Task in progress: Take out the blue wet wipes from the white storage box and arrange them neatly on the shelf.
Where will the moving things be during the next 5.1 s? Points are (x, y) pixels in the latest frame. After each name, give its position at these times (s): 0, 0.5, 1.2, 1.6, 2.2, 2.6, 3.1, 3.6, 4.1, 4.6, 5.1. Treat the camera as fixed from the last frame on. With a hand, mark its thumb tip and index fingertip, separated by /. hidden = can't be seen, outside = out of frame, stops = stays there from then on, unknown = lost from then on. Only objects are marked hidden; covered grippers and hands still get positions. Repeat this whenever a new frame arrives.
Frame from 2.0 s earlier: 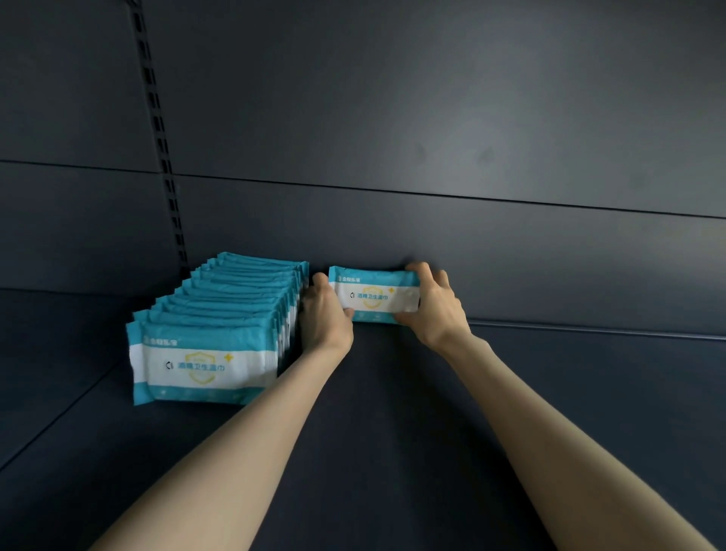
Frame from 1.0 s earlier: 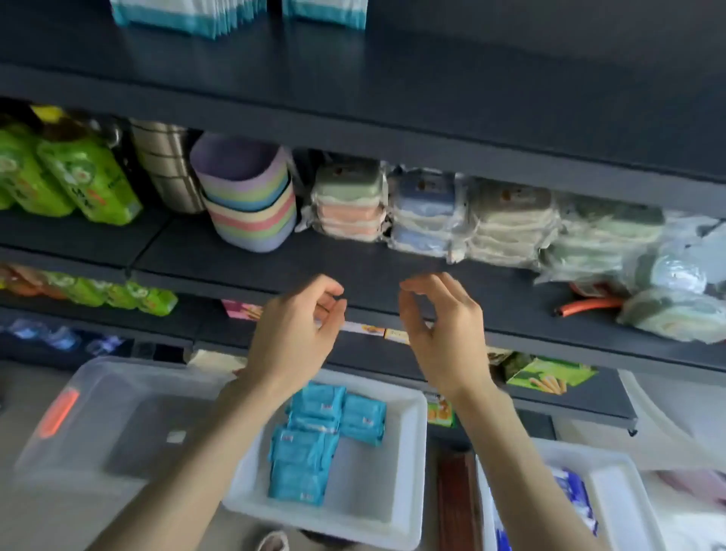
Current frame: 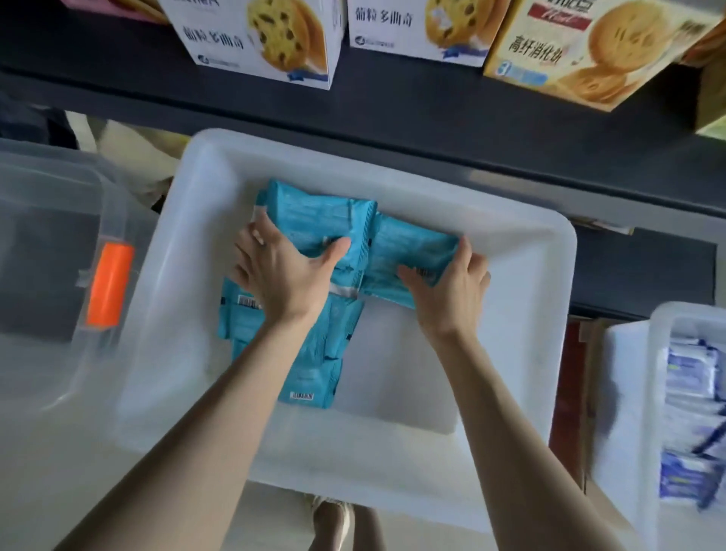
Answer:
blue wet wipes pack: (319, 229) (294, 251) hidden hidden hidden hidden hidden hidden hidden hidden hidden
blue wet wipes pack: (411, 261) (438, 276) hidden hidden hidden hidden hidden hidden hidden hidden hidden
left hand: (344, 235)/(259, 208) (282, 241)/(259, 234) unknown
right hand: (402, 263)/(461, 232) (433, 283)/(467, 273) unknown

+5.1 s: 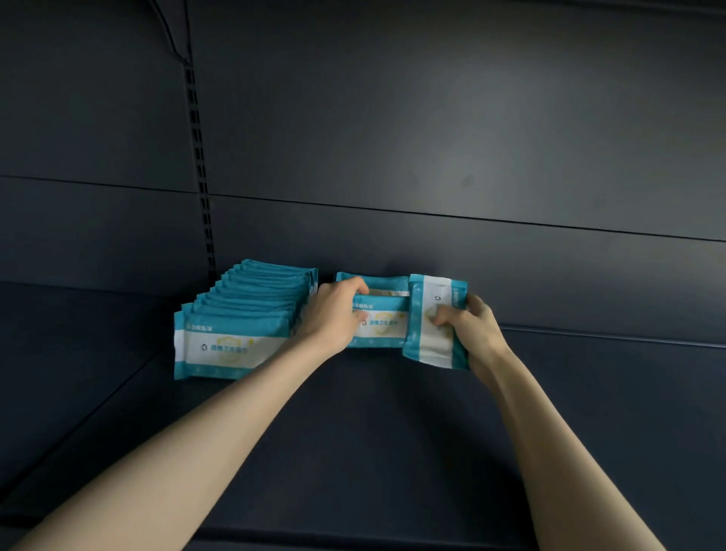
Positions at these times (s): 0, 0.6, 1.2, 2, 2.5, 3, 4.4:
blue wet wipes pack: (372, 322) (365, 302) (379, 282) hidden hidden hidden hidden
blue wet wipes pack: (437, 320) (414, 315) (376, 312) (376, 305) stops
left hand: (365, 308)/(365, 287) (348, 287)/(357, 253) (352, 301)/(354, 278) (348, 301)/(359, 259) (376, 274)/(375, 250) outside outside
right hand: (432, 316)/(437, 301) (414, 313)/(424, 293) (402, 311)/(413, 293) (389, 317)/(400, 267) (423, 283)/(429, 261) outside outside

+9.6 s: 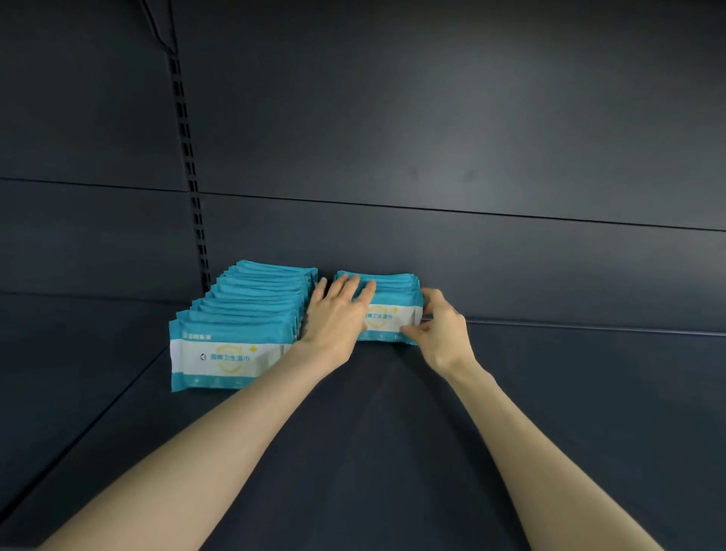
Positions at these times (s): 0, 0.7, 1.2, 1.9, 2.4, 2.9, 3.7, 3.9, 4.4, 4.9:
blue wet wipes pack: hidden hidden hidden hidden hidden outside outside outside outside (327, 378)
blue wet wipes pack: hidden hidden outside outside outside outside outside outside (469, 510) (380, 366)
left hand: (363, 315)/(369, 267) (381, 293)/(377, 271) outside outside outside outside outside outside outside/(436, 464) (335, 386)/(320, 340)
right hand: (404, 325)/(413, 292) (445, 302)/(448, 288) outside outside outside outside outside outside (480, 458)/(452, 433) (362, 382)/(376, 336)

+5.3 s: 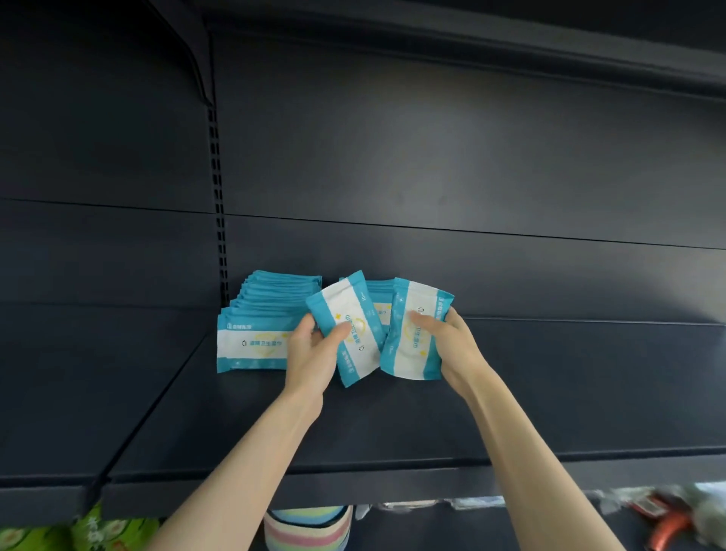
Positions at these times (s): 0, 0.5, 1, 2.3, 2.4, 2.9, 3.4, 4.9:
blue wet wipes pack: (348, 328) (371, 315) (372, 324) (379, 295) hidden hidden hidden hidden
blue wet wipes pack: (416, 329) (419, 308) (417, 318) (375, 321) (375, 321) (375, 320) (377, 318) hidden
left hand: (349, 322)/(343, 309) (369, 309)/(363, 296) (371, 323)/(367, 301) (360, 309)/(357, 288) (356, 311)/(356, 284) (361, 318)/(363, 276) (351, 325)/(362, 281) outside
right hand: (410, 313)/(412, 304) (420, 298)/(425, 286) (418, 307)/(429, 298) (396, 314)/(400, 300) (392, 319)/(398, 292) (390, 331)/(393, 282) (397, 328)/(394, 283) outside

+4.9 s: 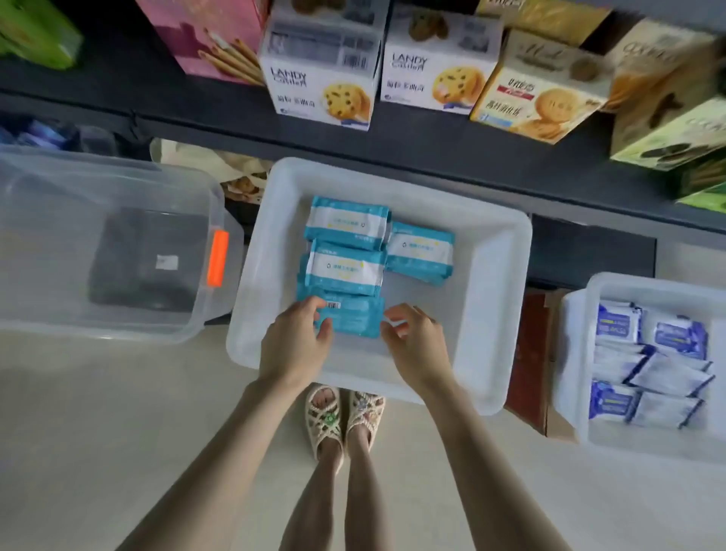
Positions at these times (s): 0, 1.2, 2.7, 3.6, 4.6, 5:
blue wet wipes pack: (344, 269) (303, 273) hidden hidden hidden hidden
blue wet wipes pack: (346, 314) (435, 307) hidden hidden hidden hidden
left hand: (327, 313)/(323, 302) (300, 287)/(281, 275) unknown
right hand: (385, 322)/(385, 313) (430, 322)/(437, 302) unknown

